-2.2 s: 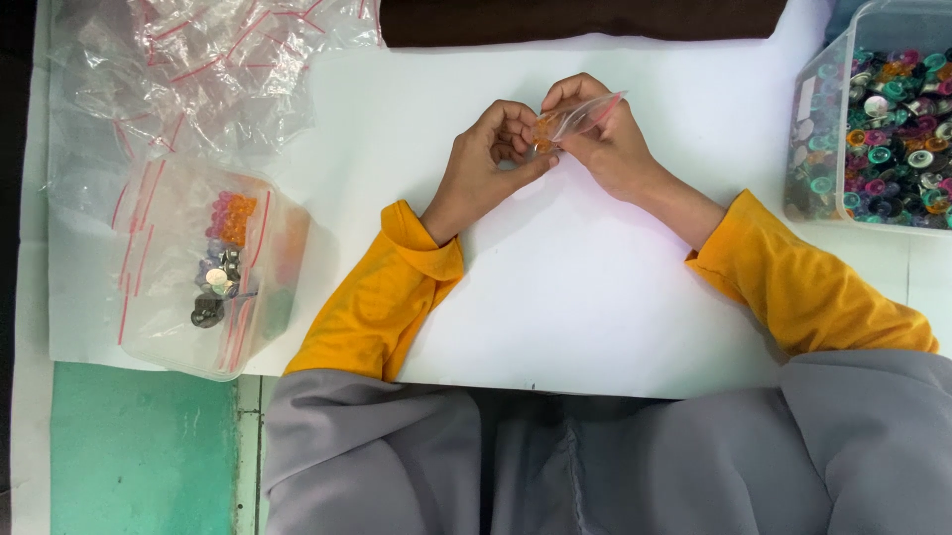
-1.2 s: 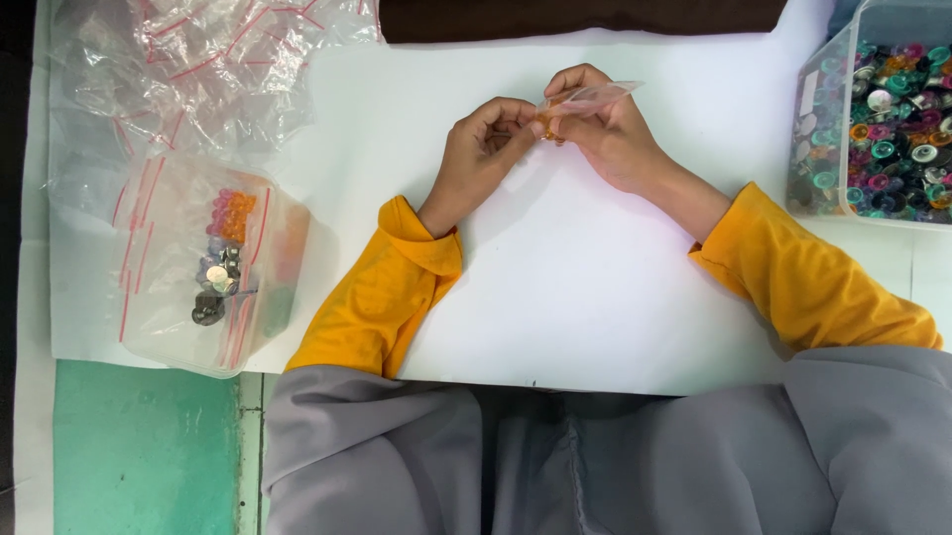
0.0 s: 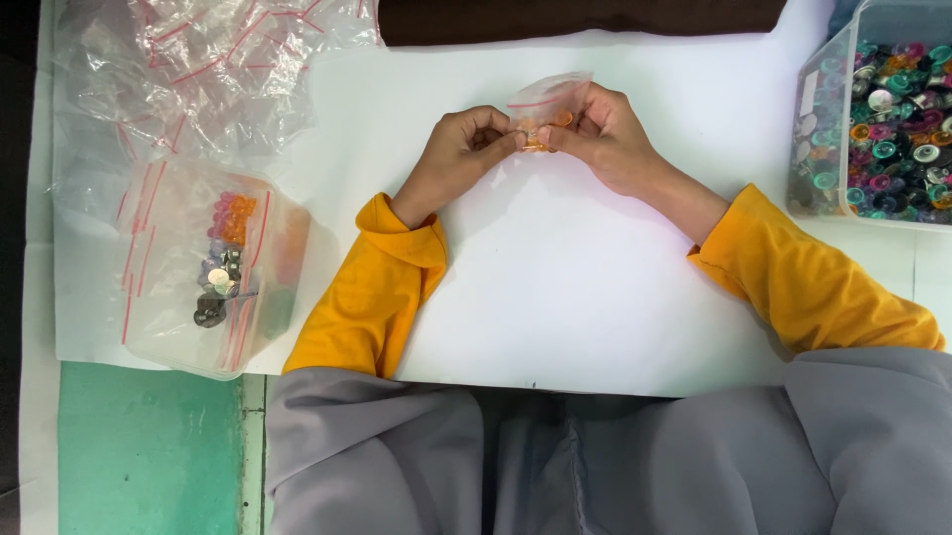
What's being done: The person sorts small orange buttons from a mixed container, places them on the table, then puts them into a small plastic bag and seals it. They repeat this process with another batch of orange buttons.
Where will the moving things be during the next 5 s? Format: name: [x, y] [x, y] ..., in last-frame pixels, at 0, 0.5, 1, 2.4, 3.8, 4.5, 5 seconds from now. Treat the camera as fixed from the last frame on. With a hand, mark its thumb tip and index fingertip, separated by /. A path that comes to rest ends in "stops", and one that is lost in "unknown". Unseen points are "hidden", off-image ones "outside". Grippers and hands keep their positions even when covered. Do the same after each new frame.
small zip bag of orange buttons: [546, 113] [534, 103] [523, 94] [525, 110] [532, 108] [529, 103] [527, 100]
left hand: [521, 136]/[518, 142] [514, 130]/[514, 132] [511, 117]/[514, 116] [526, 154]/[527, 153] [531, 143]/[528, 124] [524, 134]/[524, 120] [524, 128]/[522, 115]
right hand: [540, 134]/[546, 115] [555, 112]/[541, 101] [555, 111]/[551, 96] [539, 133]/[538, 127] [546, 122]/[553, 110] [542, 152]/[531, 119] [542, 142]/[544, 115]

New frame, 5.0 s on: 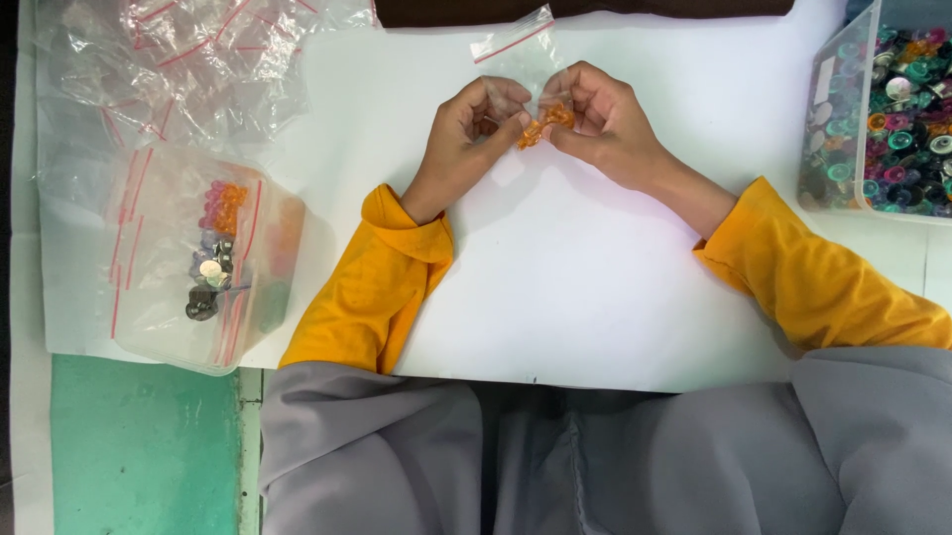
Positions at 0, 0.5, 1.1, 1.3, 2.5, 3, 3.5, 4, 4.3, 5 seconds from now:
small zip bag of orange buttons: [530, 86] [523, 83] [526, 89] [527, 89] [535, 85] [531, 95] [538, 143] [532, 143] [526, 145] [536, 154]
left hand: [527, 116]/[525, 102] [549, 146]/[528, 96] [546, 138]/[532, 135] [551, 138]/[537, 133] [534, 121]/[531, 125] [531, 127]/[523, 101] [520, 165]/[528, 147] [504, 108]/[490, 122] [502, 109]/[484, 123] [527, 118]/[525, 122]
right hand: [545, 130]/[548, 102] [549, 115]/[545, 100] [550, 121]/[548, 108] [551, 123]/[546, 107] [552, 108]/[556, 97] [548, 112]/[554, 92] [549, 107]/[551, 107] [554, 99]/[564, 112] [552, 102]/[561, 115] [542, 115]/[554, 119]

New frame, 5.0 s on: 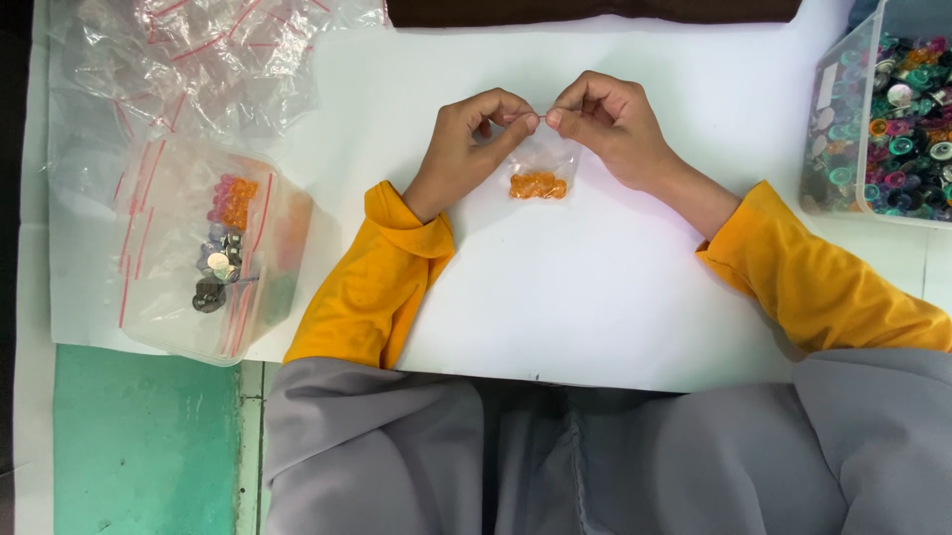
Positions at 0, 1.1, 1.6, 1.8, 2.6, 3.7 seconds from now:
small zip bag of orange buttons: [541, 155] [443, 184] [104, 303] [112, 302] [163, 300] [155, 295]
left hand: [534, 120]/[531, 124] [430, 205]/[412, 204] [86, 329]/[68, 342] [106, 323]/[86, 331] [137, 325]/[117, 324] [124, 310]/[98, 306]
right hand: [549, 116]/[560, 120] [476, 188]/[472, 188] [122, 266]/[88, 266] [107, 272]/[87, 277] [156, 253]/[158, 262] [167, 257]/[157, 240]

